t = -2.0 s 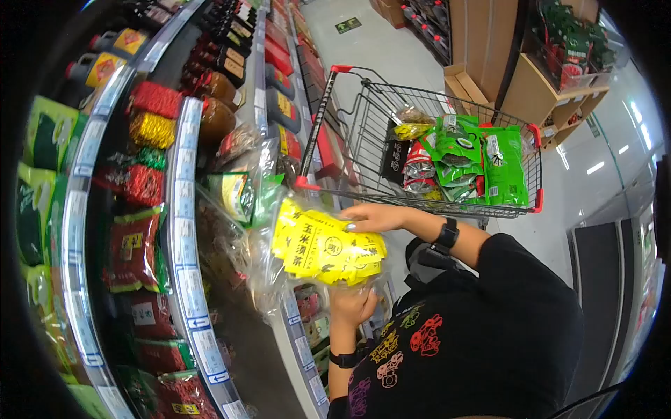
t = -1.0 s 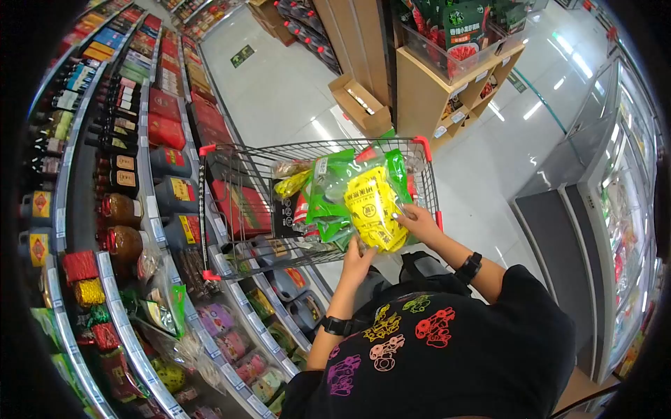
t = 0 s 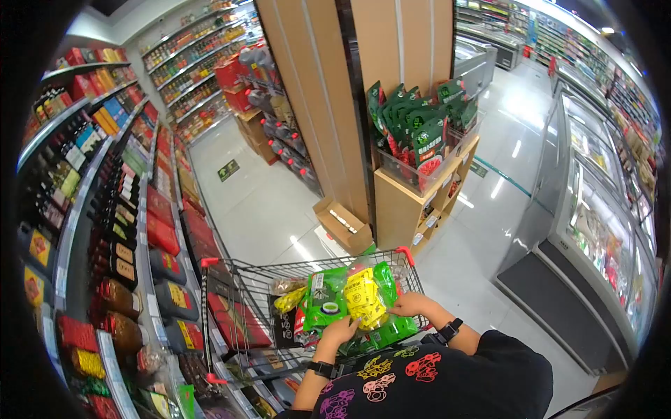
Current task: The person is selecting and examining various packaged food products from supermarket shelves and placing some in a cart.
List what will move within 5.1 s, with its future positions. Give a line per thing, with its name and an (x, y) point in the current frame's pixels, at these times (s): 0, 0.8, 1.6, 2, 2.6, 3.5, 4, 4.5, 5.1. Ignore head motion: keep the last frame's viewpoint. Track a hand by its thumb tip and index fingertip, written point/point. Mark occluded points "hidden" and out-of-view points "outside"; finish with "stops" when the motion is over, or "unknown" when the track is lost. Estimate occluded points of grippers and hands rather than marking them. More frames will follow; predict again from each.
clear bag of yellow tea sachets: (365, 296) (353, 276) stops
clear bag of red-tagged tea bags with peach label: outside outside outside outside outside (320, 326) (305, 335) (288, 348) (283, 345)
left hand: (360, 319)/(348, 320) (319, 396)/(322, 390) outside outside outside (299, 353)/(311, 325) (331, 365)/(326, 326) (322, 369)/(311, 342) (307, 369)/(295, 342)
right hand: (389, 312)/(401, 311) (333, 379)/(333, 370) outside outside outside (370, 334)/(358, 309) (361, 339)/(358, 339) (346, 348)/(336, 353) (347, 347)/(337, 341)

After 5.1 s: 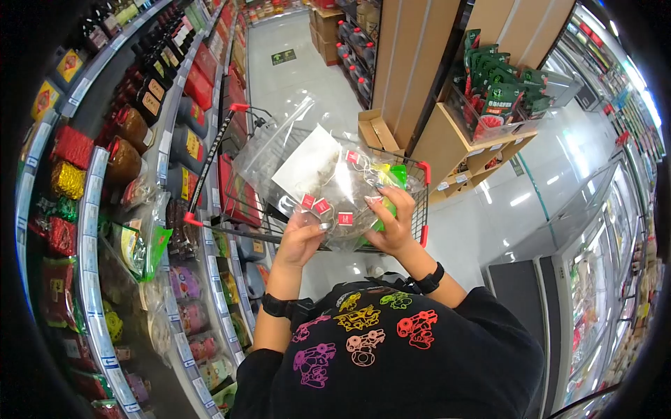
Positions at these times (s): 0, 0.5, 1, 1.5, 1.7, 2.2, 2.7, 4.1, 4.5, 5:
clear bag of red-tagged tea bags with peach label: (317, 178) (334, 199) (338, 201) (323, 197) stops
green-edged packet with pale yellow label: (130, 247) (130, 247) (130, 247) (130, 247) (130, 247) (130, 247) (134, 249) (365, 180) (412, 206) (418, 197)
left hand: (320, 227)/(319, 193) (344, 218)/(345, 206) (336, 223)/(331, 218) (315, 228)/(309, 219) (309, 232)/(308, 224) (232, 252)/(244, 245) (151, 293)/(153, 269) (359, 194)/(361, 196) (415, 209)/(404, 211) (410, 209)/(405, 211)
right hand: (369, 221)/(371, 202) (375, 232)/(368, 209) (360, 237)/(348, 220) (332, 240)/(324, 221) (330, 241)/(322, 223) (260, 259)/(246, 245) (145, 236)/(146, 230) (393, 203)/(392, 207) (418, 235)/(414, 239) (425, 213)/(427, 212)

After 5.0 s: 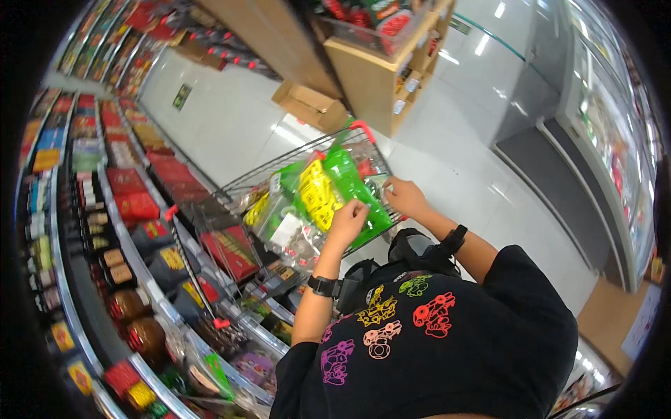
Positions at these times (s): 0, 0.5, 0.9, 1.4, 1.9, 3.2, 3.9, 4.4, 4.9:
clear bag of dried fruit slices: hidden (204, 381) (204, 381) (209, 385) (208, 395) (273, 374) (408, 290) (432, 241) (348, 235)
left hand: (366, 209)/(363, 211) (261, 357)/(267, 352) (258, 416)/(256, 408) outside/(228, 418) outside (259, 399)/(251, 383) (373, 327)/(382, 311) (372, 307)/(396, 270) (324, 261)/(325, 250)
right hand: (387, 193)/(389, 187) (260, 323)/(257, 320) (229, 402)/(225, 401) (201, 403)/(192, 393) (197, 411)/(199, 412) (287, 350)/(272, 348) (513, 246)/(457, 253) (474, 202)/(451, 203) (377, 198)/(360, 203)

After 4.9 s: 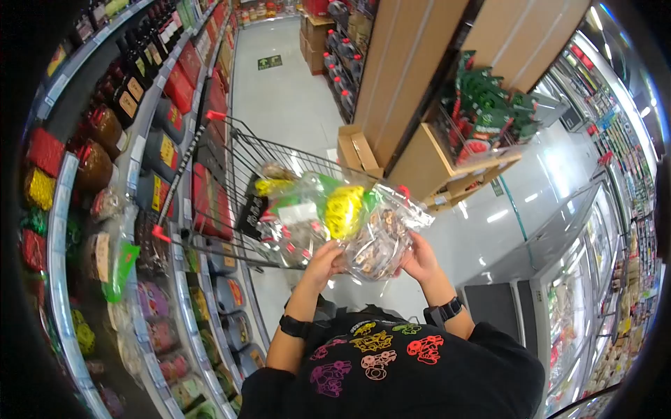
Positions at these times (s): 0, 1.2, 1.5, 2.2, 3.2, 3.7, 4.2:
clear bag of dried fruit slices: (380, 239) (286, 181) (279, 160) stops
clear tea bag with peach label: (101, 257) (101, 257) (101, 257) (101, 257) (93, 266) (101, 265) (179, 188)
left hand: (340, 247)/(345, 241) (267, 186)/(270, 191) (253, 187)/(259, 191) (225, 225)/(233, 222) (119, 284)/(132, 265) (122, 262)/(132, 237) (159, 236)/(177, 205)
right hand: (412, 231)/(395, 228) (311, 186)/(311, 188) (306, 182)/(305, 186) (298, 164)/(300, 169) (115, 235)/(119, 239) (125, 208)/(118, 225) (227, 147)/(202, 150)

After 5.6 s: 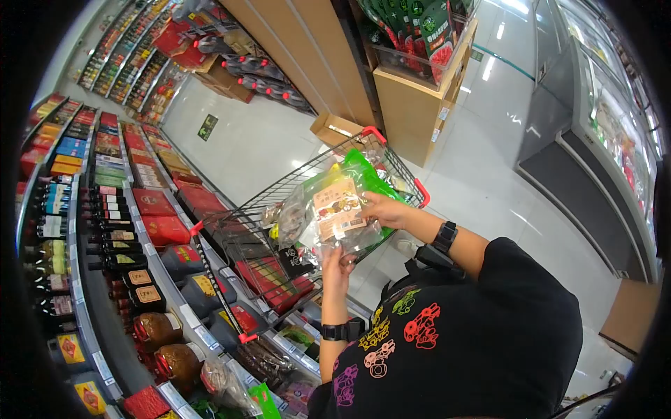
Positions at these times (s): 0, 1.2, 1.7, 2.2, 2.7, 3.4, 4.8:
clear tea bag with peach label: (338, 209) (351, 197) (350, 188) stops
clear tea bag with red label: (219, 378) (219, 378) (219, 378) (219, 378) (219, 378) (215, 379) (310, 255)
left hand: (337, 248)/(339, 243) (351, 259)/(365, 249) (296, 406)/(291, 398) outside/(282, 413) outside/(272, 408) outside/(242, 399) (320, 285)/(310, 271)
right hand: (359, 215)/(351, 199) (354, 187)/(348, 171) (278, 383)/(267, 382) (257, 397)/(261, 395) (247, 376)/(249, 375) (207, 371)/(210, 372) (334, 263)/(326, 248)

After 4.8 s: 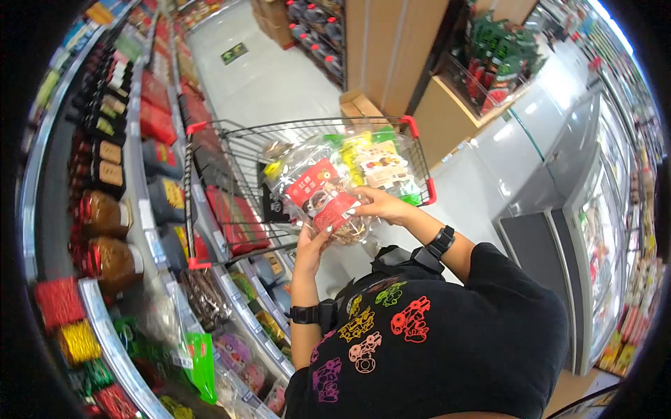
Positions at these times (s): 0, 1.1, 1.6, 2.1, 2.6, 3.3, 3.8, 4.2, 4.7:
clear tea bag with red label: (323, 196) (360, 167) stops
bright green pouch: (198, 366) (198, 366) (198, 366) (198, 366) (200, 363) (203, 389) (208, 404) (256, 296) (305, 201)
left hand: (328, 227)/(320, 211) (351, 181)/(339, 181) (298, 229)/(287, 215) (224, 370)/(215, 360) outside outside outside (232, 361)/(229, 342) (272, 219)/(242, 213)
right hand: (353, 211)/(345, 195) (386, 176)/(391, 171) (324, 183)/(320, 179) (213, 334)/(214, 332) (195, 344)/(197, 345) (206, 359)/(208, 357) (240, 365)/(201, 358) (273, 297)/(233, 281) (325, 200)/(317, 196)

